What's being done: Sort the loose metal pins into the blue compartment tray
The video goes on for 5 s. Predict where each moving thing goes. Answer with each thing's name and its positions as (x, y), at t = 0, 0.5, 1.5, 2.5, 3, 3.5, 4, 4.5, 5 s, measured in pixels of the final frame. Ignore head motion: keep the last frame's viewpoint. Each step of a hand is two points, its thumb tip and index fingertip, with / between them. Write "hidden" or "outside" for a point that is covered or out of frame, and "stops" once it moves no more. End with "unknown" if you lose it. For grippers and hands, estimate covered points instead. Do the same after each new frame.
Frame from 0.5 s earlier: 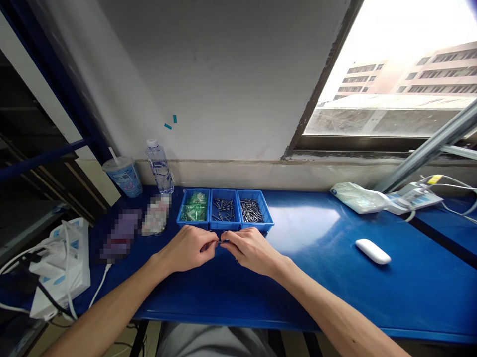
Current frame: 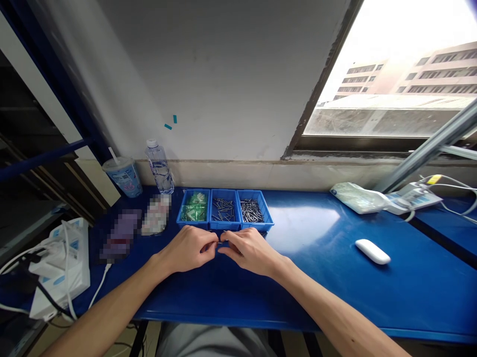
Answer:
small metal pin: (219, 242) (219, 242) (219, 242) (219, 242) (220, 242) (221, 231) hidden hidden hidden
left hand: (213, 244)/(210, 253) (213, 244)/(210, 254) (213, 245)/(208, 254) (214, 246)/(209, 255) (215, 245)/(211, 256) (213, 230)/(216, 233) (204, 241)/(207, 241) (209, 241)/(209, 244) (210, 243)/(211, 243)
right hand: (219, 245)/(223, 245) (219, 246)/(222, 245) (219, 245)/(222, 246) (219, 247)/(222, 247) (220, 245)/(225, 251) (228, 234)/(226, 237) (239, 215)/(237, 210) (222, 242)/(220, 246) (223, 242)/(221, 245)

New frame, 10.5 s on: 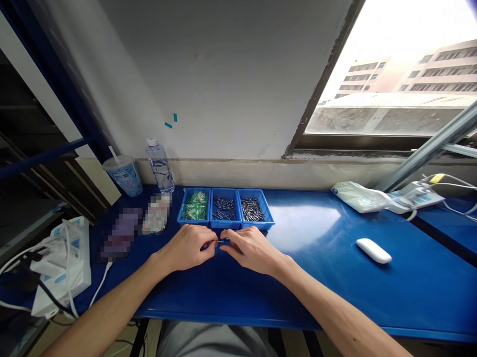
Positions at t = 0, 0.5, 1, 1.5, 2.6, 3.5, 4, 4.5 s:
right hand: (221, 244)/(221, 240) (222, 242)/(224, 243) (221, 245)/(223, 245) (221, 244)/(222, 243) (219, 246)/(222, 247) (220, 245)/(225, 250) (219, 247)/(222, 247) (222, 244)/(221, 248)

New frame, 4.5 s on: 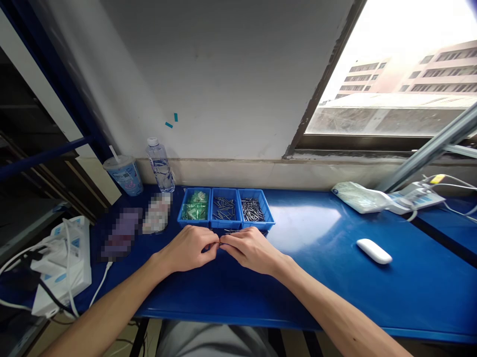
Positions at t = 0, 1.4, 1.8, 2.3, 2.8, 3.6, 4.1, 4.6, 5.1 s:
left hand: (216, 244)/(213, 253) (201, 237)/(200, 238) (199, 240)/(202, 243) (192, 239)/(192, 232) (193, 243)/(199, 235) (202, 241)/(202, 246) (210, 242)/(207, 245) (210, 240)/(209, 243) (210, 237)/(209, 239)
right hand: (222, 244)/(222, 248) (226, 233)/(226, 236) (225, 235)/(226, 239) (218, 245)/(209, 229) (216, 242)/(213, 232) (217, 239)/(220, 241) (219, 239)/(218, 239) (222, 238)/(220, 244) (218, 237)/(222, 241)

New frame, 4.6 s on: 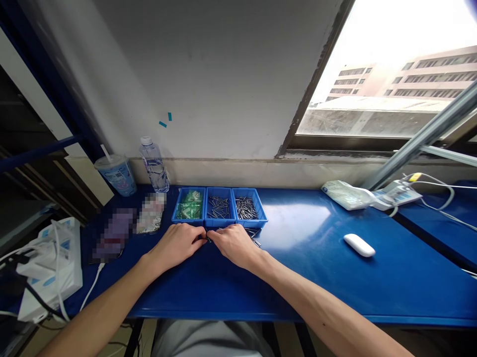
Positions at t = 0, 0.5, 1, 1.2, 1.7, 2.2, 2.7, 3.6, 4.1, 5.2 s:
left hand: (205, 238)/(204, 242) (205, 235)/(204, 238) (206, 235)/(211, 229) (208, 235)/(212, 238) (207, 237)/(209, 243) stops

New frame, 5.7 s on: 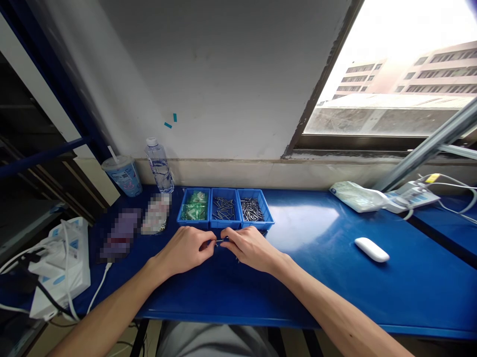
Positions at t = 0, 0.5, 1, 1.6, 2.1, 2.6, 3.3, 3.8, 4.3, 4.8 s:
right hand: (220, 242)/(221, 238) (221, 243)/(223, 243) (221, 242)/(225, 247) (220, 245)/(224, 245) (221, 243)/(225, 246) (219, 246)/(221, 243) (219, 244)/(224, 247) stops

